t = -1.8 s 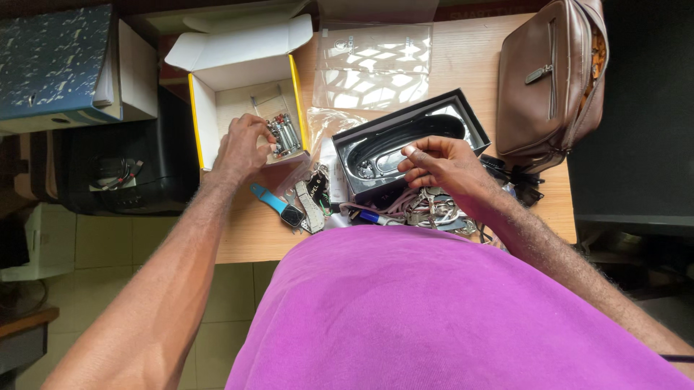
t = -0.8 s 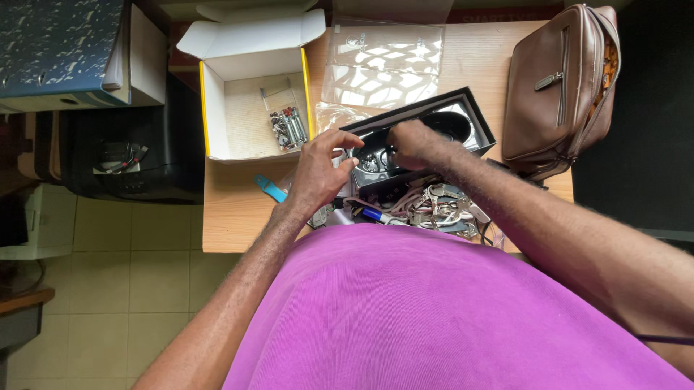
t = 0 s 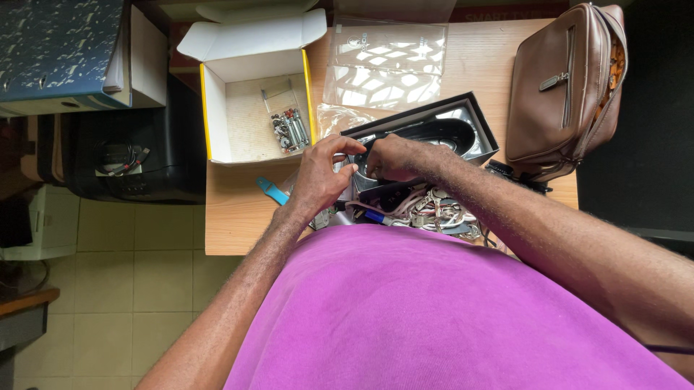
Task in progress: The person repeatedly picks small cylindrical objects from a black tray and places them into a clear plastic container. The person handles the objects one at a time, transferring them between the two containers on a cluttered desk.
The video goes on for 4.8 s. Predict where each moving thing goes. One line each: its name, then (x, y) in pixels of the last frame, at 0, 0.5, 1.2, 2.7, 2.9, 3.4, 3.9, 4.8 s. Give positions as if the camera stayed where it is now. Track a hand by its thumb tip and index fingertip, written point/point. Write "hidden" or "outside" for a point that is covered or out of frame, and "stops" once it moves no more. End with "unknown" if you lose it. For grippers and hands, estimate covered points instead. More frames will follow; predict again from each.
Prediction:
small metal cylinder: hidden (375, 168) (382, 153) (305, 119) (285, 126) hidden hidden hidden
left hand: (356, 168)/(361, 154) (358, 164)/(361, 152) (376, 157)/(376, 148) (305, 121)/(307, 114) (282, 131)/(282, 125) (289, 147)/(290, 140) (347, 140)/(350, 133) (360, 156)/(363, 149)
right hand: (374, 177)/(370, 177) (378, 164)/(377, 166) (390, 156)/(385, 151) (393, 156)/(391, 153) (395, 158)/(392, 155) (399, 163)/(398, 158) (414, 139)/(417, 128) (385, 176)/(372, 179)

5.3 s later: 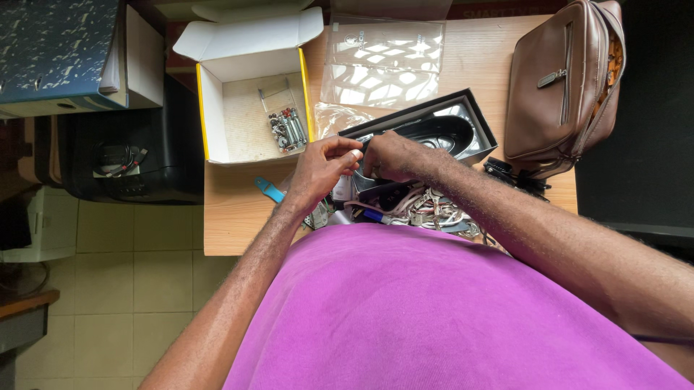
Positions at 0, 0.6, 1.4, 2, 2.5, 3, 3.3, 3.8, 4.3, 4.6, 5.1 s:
small metal cylinder: hidden hidden (388, 148) (390, 156) (370, 157) (284, 127) hidden hidden hidden hidden hidden
left hand: (358, 155)/(360, 147) (358, 155)/(361, 147) (373, 148)/(378, 143) (387, 159)/(389, 159) (363, 150)/(370, 156) (285, 130)/(281, 129) (278, 146)/(280, 140) (287, 128)/(288, 124) (352, 163)/(355, 154) stops
right hand: (379, 172)/(366, 177) (377, 174)/(368, 175) (398, 154)/(396, 148) (396, 165)/(398, 158) (391, 171)/(395, 162) (397, 170)/(400, 165) (405, 167)/(408, 162) (417, 152)/(417, 150) (410, 153)/(416, 143) (387, 167)/(381, 161) (377, 177)/(377, 184)

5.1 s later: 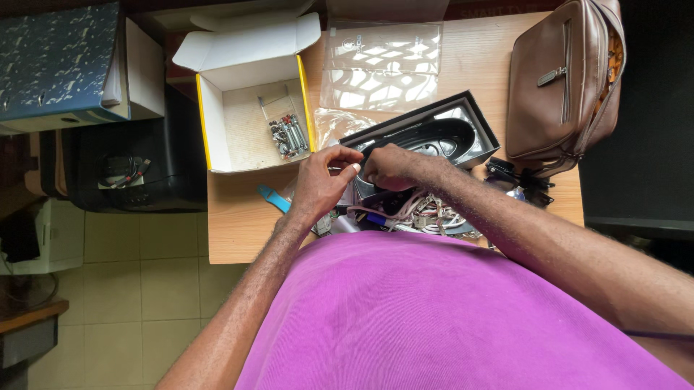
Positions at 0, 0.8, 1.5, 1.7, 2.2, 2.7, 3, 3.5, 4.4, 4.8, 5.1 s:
small metal cylinder: hidden (374, 156) (385, 154) (385, 154) (382, 151) (375, 149) (295, 125) hidden hidden hidden hidden
left hand: (356, 170)/(359, 159) (368, 162)/(368, 154) (382, 160)/(379, 150) (382, 160)/(379, 151) (375, 155)/(377, 146) (368, 156)/(366, 149) (292, 129)/(292, 122) (288, 144)/(291, 134) (355, 171)/(362, 153) stops
right hand: (379, 179)/(379, 186) (377, 153)/(375, 150) (391, 152)/(391, 148) (390, 154)/(392, 146) (391, 159)/(392, 145) (382, 167)/(384, 151) (389, 166)/(389, 160) (399, 170)/(399, 165) (380, 177)/(375, 166) (378, 179)/(370, 185) (375, 184)/(367, 181)

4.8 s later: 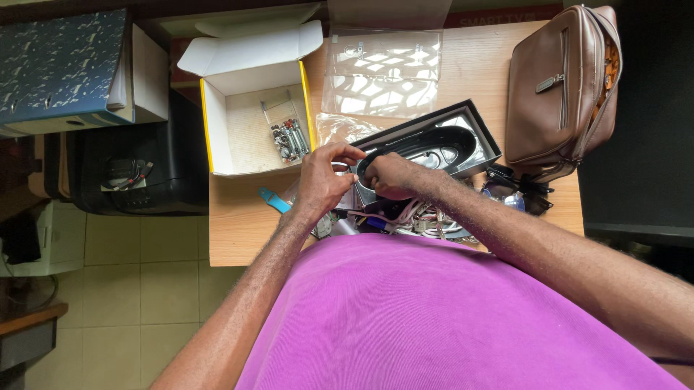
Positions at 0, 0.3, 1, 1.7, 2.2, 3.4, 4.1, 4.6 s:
black box with glossy tray: (422, 155) (422, 154) (422, 154) (422, 153) (422, 153) (422, 153) (422, 142) (426, 140)
small metal cylinder: hidden hidden (374, 177) (377, 160) (369, 152) (275, 132) hidden hidden
left hand: (356, 178)/(363, 158) (357, 178)/(363, 158) (359, 177)/(363, 158) (373, 163)/(372, 155) (361, 155)/(358, 153) (271, 135)/(271, 132) (354, 155)/(356, 142) (356, 161)/(358, 147)
right hand: (379, 182)/(370, 188) (376, 187)/(367, 185) (374, 185)/(371, 177) (380, 158)/(380, 152) (383, 152)/(379, 148) (399, 155)/(395, 151) (436, 132)/(443, 124) (413, 162)/(414, 169)

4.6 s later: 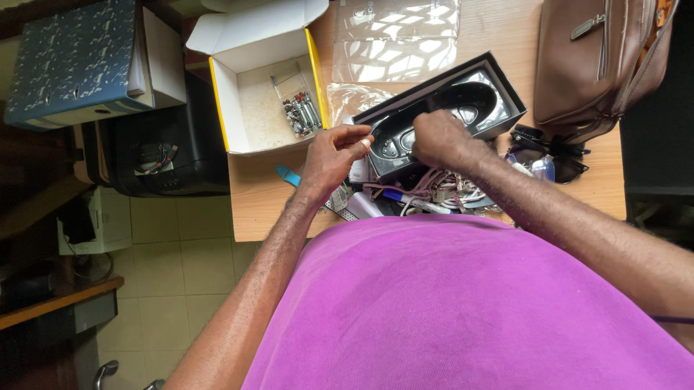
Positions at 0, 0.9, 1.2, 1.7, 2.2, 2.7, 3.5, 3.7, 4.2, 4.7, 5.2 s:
small metal cylinder: hidden hidden hidden hidden (380, 136) (399, 143) (394, 145) (389, 140) (291, 124) hidden hidden
left hand: (366, 145)/(368, 129) (366, 145)/(368, 132) (368, 145)/(368, 133) (366, 147)/(367, 136) (374, 142)/(374, 130) (396, 147)/(396, 137) (389, 147)/(395, 140) (385, 143)/(387, 137) (290, 125)/(290, 119) (290, 135)/(291, 127) (365, 137)/(368, 130)
right hand: (429, 143)/(430, 150) (398, 160)/(390, 155) (393, 166)/(387, 168) (395, 155)/(378, 155) (389, 141)/(386, 137) (401, 141)/(398, 133) (410, 140)/(401, 130) (413, 137)/(401, 127) (423, 140)/(409, 129) (427, 144)/(416, 130) (459, 121)/(464, 116)

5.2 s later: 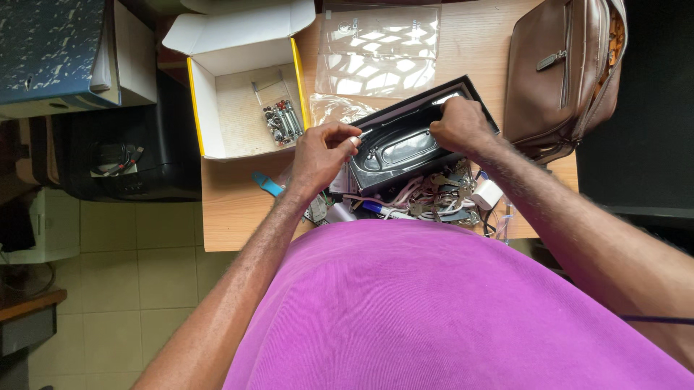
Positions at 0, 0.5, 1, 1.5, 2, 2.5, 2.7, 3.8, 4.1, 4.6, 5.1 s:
small metal cylinder: hidden hidden hidden hidden (366, 145) (377, 147) (378, 148) (280, 123) hidden hidden hidden
left hand: (355, 140)/(358, 133) (357, 141)/(359, 134) (356, 142)/(359, 135) (356, 143)/(359, 136) (361, 147)/(364, 136) (373, 151)/(374, 139) (374, 152)/(374, 143) (279, 126)/(277, 129) (276, 142)/(276, 137) (280, 126)/(282, 118) (353, 141)/(356, 134)
right hand: (442, 130)/(446, 125) (389, 165)/(389, 163) (378, 175)/(368, 174) (372, 172)/(366, 166) (376, 147)/(374, 136) (387, 143)/(383, 133) (386, 143)/(381, 134) (387, 138)/(382, 134) (390, 139)/(384, 135) (400, 134)/(395, 130) (400, 152)/(411, 149)

